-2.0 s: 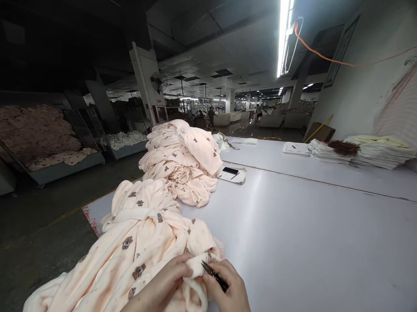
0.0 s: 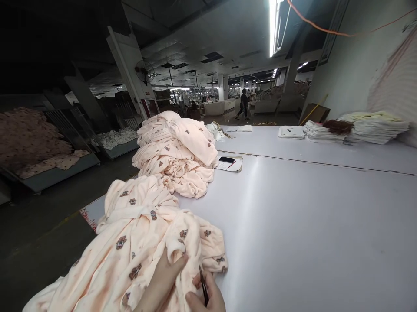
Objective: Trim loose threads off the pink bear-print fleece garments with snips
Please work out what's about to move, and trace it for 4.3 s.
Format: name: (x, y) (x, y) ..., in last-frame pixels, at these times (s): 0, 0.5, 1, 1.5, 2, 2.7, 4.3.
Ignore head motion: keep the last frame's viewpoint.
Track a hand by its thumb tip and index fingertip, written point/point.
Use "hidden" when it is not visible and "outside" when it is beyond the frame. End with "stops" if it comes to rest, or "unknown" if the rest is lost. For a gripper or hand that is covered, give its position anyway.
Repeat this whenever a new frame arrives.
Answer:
black thread snips: (204, 285) (212, 270) (220, 241) (219, 258) (222, 236) (208, 245) (201, 247)
bundle of pink bear-print fleece garments: (143, 247) (141, 249) (142, 238) (145, 235) (145, 233) (140, 234) (137, 240)
left hand: (189, 253)/(187, 243) (175, 258)/(171, 244) (183, 274)/(185, 272) (198, 253)/(202, 247) (198, 243)/(201, 245) (187, 249)/(200, 239) (184, 236)/(186, 234)
right hand: (188, 296)/(195, 287) (205, 266)/(206, 267) (210, 239)/(211, 244) (210, 254)/(213, 249) (217, 235)/(215, 235) (204, 245)/(200, 238) (189, 251)/(195, 250)

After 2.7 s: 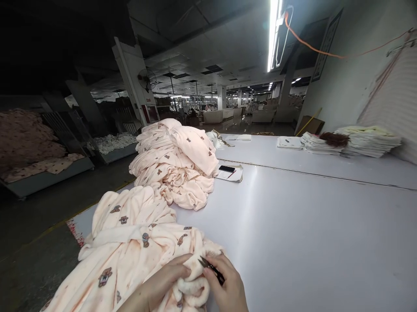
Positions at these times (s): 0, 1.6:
black thread snips: (212, 270) (204, 271)
bundle of pink bear-print fleece garments: (137, 256) (132, 263)
left hand: (190, 275)/(204, 262) (186, 259)/(187, 254)
right hand: (207, 269)/(203, 260) (190, 276)/(196, 274)

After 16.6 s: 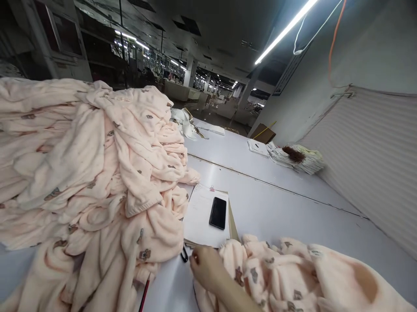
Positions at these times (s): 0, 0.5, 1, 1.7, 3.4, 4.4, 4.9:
black thread snips: (184, 254) (221, 257) hidden hidden hidden hidden hidden
bundle of pink bear-print fleece garments: (296, 282) (296, 282) outside hidden hidden hidden hidden
red pen: (144, 295) (194, 210) (203, 226) stops
right hand: (196, 256)/(196, 253) (230, 281)/(225, 275) unknown

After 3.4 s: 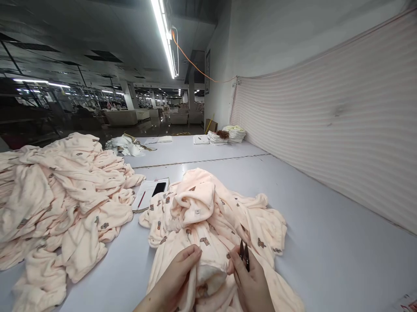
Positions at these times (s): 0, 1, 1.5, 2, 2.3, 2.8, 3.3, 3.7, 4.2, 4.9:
black thread snips: hidden (229, 278) (234, 277) outside (228, 302) (220, 301) (251, 275) outside (230, 278) (231, 296)
bundle of pink bear-print fleece garments: (208, 243) (215, 249) (219, 251) (218, 262) (217, 262) (214, 257) (217, 256) (210, 258) stops
left hand: (202, 247)/(202, 258) (200, 253)/(205, 264) (208, 289)/(199, 283) (188, 300)/outside (187, 294)/outside (195, 292)/(179, 305) (220, 279)/(223, 281) (165, 236)/(164, 243) (210, 283)/(206, 285) (189, 290)/(193, 300)

